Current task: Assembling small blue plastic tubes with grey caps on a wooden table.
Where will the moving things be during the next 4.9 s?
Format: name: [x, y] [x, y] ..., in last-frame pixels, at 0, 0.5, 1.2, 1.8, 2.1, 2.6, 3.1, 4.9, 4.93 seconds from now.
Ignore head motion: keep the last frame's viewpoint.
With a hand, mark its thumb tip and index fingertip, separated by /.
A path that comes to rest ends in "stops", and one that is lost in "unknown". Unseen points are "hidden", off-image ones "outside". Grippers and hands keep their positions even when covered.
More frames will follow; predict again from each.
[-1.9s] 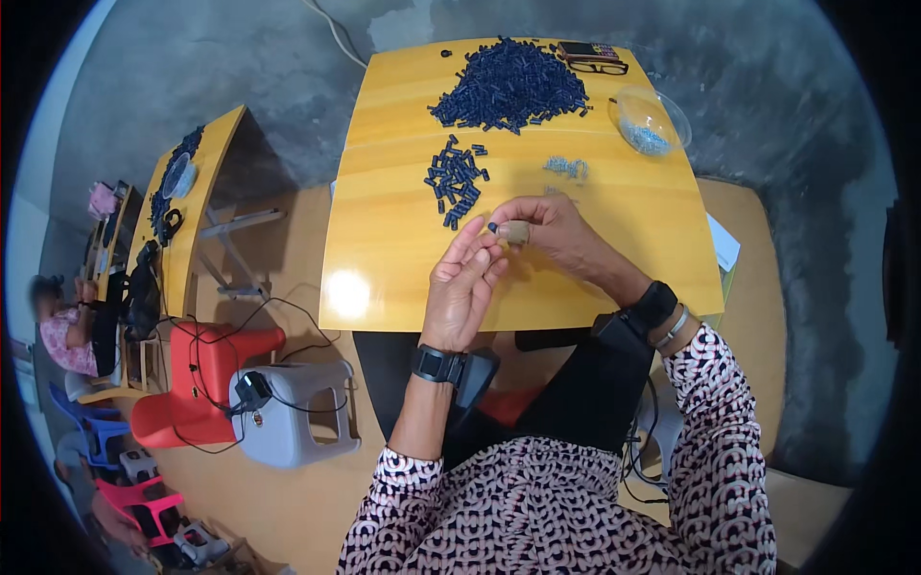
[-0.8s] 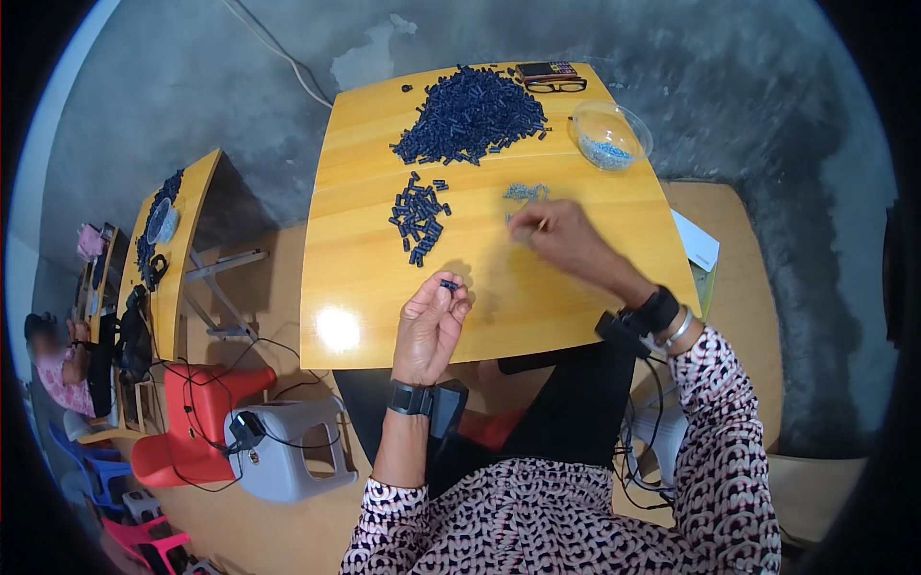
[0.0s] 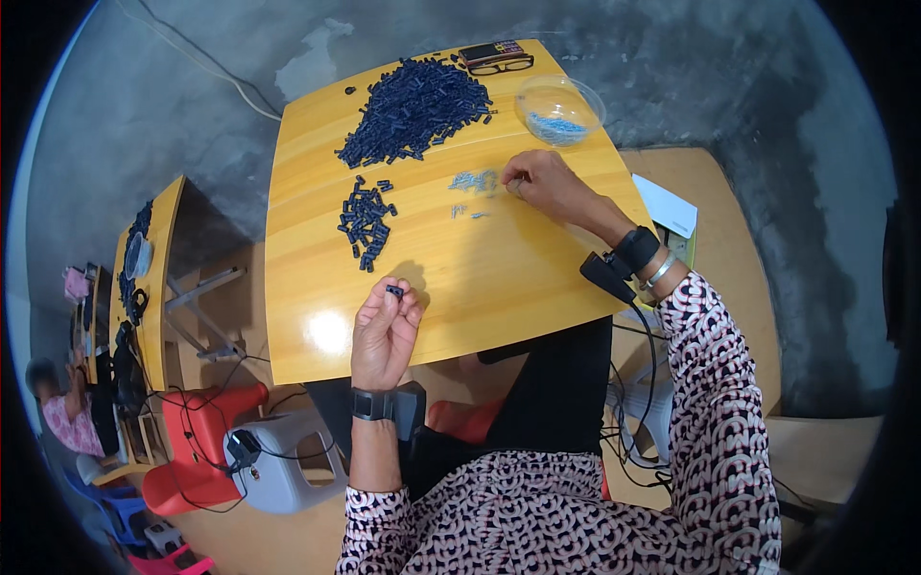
dark blue plastic tube: [394, 290] [393, 290] [392, 289] [385, 281] [383, 276] [377, 270] [365, 260] [355, 255] [354, 255]
small grey cap: hidden hidden hidden hidden [411, 268] [400, 273] [378, 261] hidden hidden
left hand: [390, 297]/[394, 279] [390, 296]/[392, 279] [388, 294]/[391, 278] [379, 286]/[385, 271] [378, 282]/[383, 267] [372, 278]/[377, 263] [358, 265]/[363, 250] [347, 258]/[354, 245] [347, 258]/[354, 244]
right hand: [513, 182]/[510, 180] [491, 195]/[492, 192] [457, 231]/[448, 231] [424, 252]/[416, 251] [421, 266]/[414, 262] [417, 276]/[407, 267] [386, 263]/[381, 255] [370, 255]/[365, 251] [369, 255]/[365, 250]

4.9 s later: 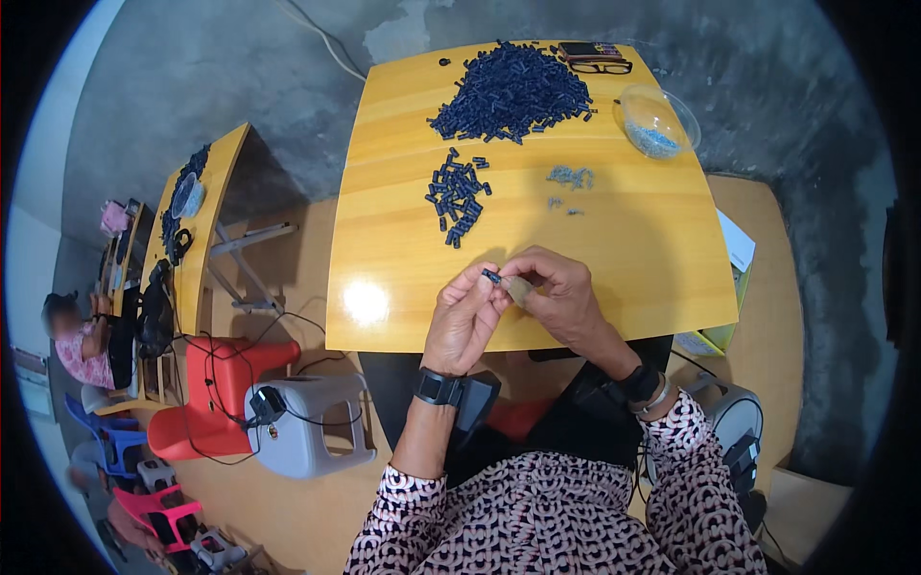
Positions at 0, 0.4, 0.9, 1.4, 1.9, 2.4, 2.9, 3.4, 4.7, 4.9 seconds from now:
thin dark blue plastic insert: hidden hidden hidden hidden [521, 164] [517, 194] [512, 231] [504, 279] [507, 287] [509, 286]
right hand: [509, 282]/[505, 276] [506, 277]/[509, 271] [555, 158]/[553, 161] [528, 144]/[526, 146] [536, 156]/[527, 152] [527, 161]/[525, 161] [523, 247]/[518, 242] [514, 285]/[508, 277] [523, 294]/[517, 285] [522, 296]/[518, 288]

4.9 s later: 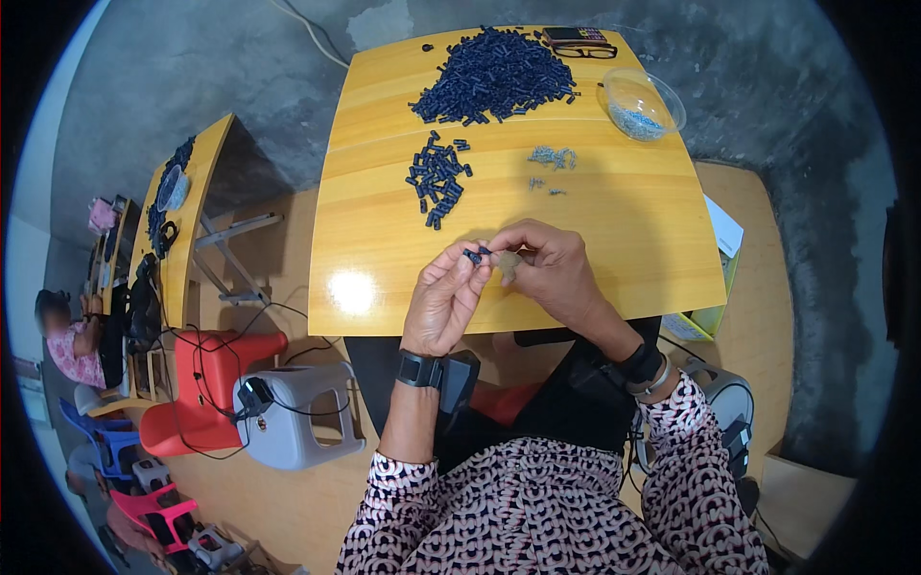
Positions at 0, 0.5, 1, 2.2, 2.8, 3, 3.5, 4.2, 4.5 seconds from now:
right hand: [498, 259]/[494, 251] [504, 257]/[503, 245] [511, 257]/[504, 244] [510, 275]/[509, 264] [511, 278]/[508, 265] [509, 277]/[506, 265] [507, 274]/[504, 264] [504, 266]/[503, 258] [506, 264]/[503, 256]

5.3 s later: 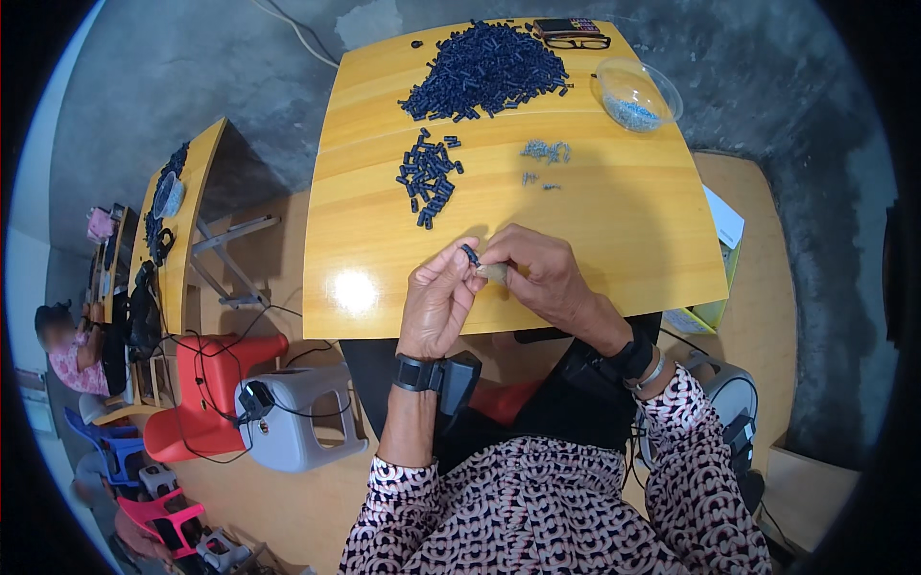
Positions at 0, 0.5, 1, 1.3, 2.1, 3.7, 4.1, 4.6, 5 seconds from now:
dark blue plastic tube: [471, 254] [473, 259] [478, 263] [480, 268] [482, 264] [487, 264] [495, 256] stops
left hand: [461, 256]/[475, 240] [465, 255]/[479, 240] [465, 256]/[476, 241] [470, 253]/[475, 229] [471, 263]/[478, 228] [481, 265]/[485, 231] [494, 281]/[492, 228] [507, 293]/[498, 230] [502, 293]/[496, 231]
right hand: [506, 262]/[495, 256] [494, 271]/[486, 245] [494, 274]/[473, 237] [486, 281]/[475, 248] [484, 284]/[478, 256] [496, 278]/[487, 252] [498, 273]/[491, 242] [501, 278]/[493, 243] [495, 282]/[493, 244]

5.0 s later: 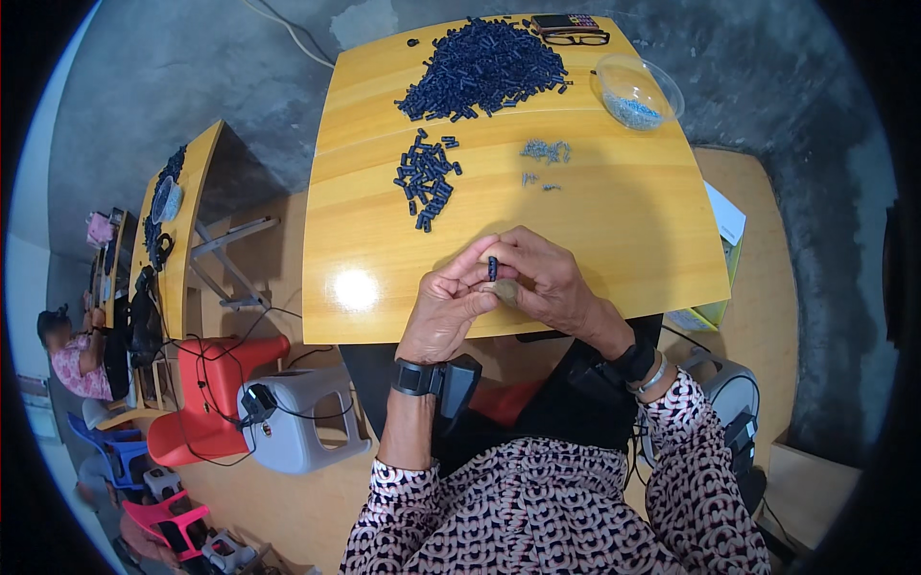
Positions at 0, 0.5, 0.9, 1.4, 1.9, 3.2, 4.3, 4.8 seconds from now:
dark blue plastic tube: [492, 269] [498, 269] [498, 270] [496, 271] [497, 270] [498, 268] [655, 255] hidden
left hand: [498, 301]/[492, 236] [503, 301]/[499, 239] [504, 299]/[500, 240] [504, 299]/[498, 240] [501, 295]/[496, 240] [505, 296]/[496, 236] [485, 272]/[485, 229] [496, 266]/[499, 230]
right hand: [492, 290]/[489, 252] [496, 290]/[494, 254] [496, 293]/[495, 257] [495, 293]/[493, 256] [498, 286]/[494, 257] [498, 283]/[495, 249] [658, 262]/[662, 238] [777, 246]/[783, 230]

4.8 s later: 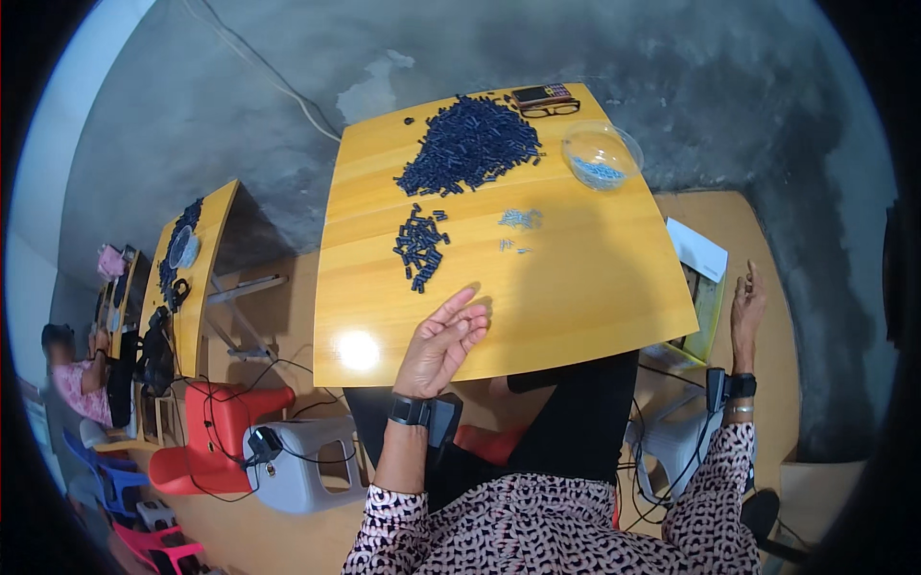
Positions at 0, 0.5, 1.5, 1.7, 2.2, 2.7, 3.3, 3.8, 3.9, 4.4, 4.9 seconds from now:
dark blue plastic tube: hidden hidden hidden hidden [466, 242] [455, 297] [462, 312] [451, 311] [451, 310] [456, 313] [459, 317]
right hand: [742, 278]/[747, 262] [531, 201]/[532, 201] [497, 180]/[494, 181] [494, 182]/[494, 187] [477, 240]/[470, 237] [468, 295]/[461, 287] [475, 307]/[455, 301] [481, 312]/[475, 305] [483, 312]/[478, 304] [474, 320]/[470, 309] [473, 326]/[476, 315]

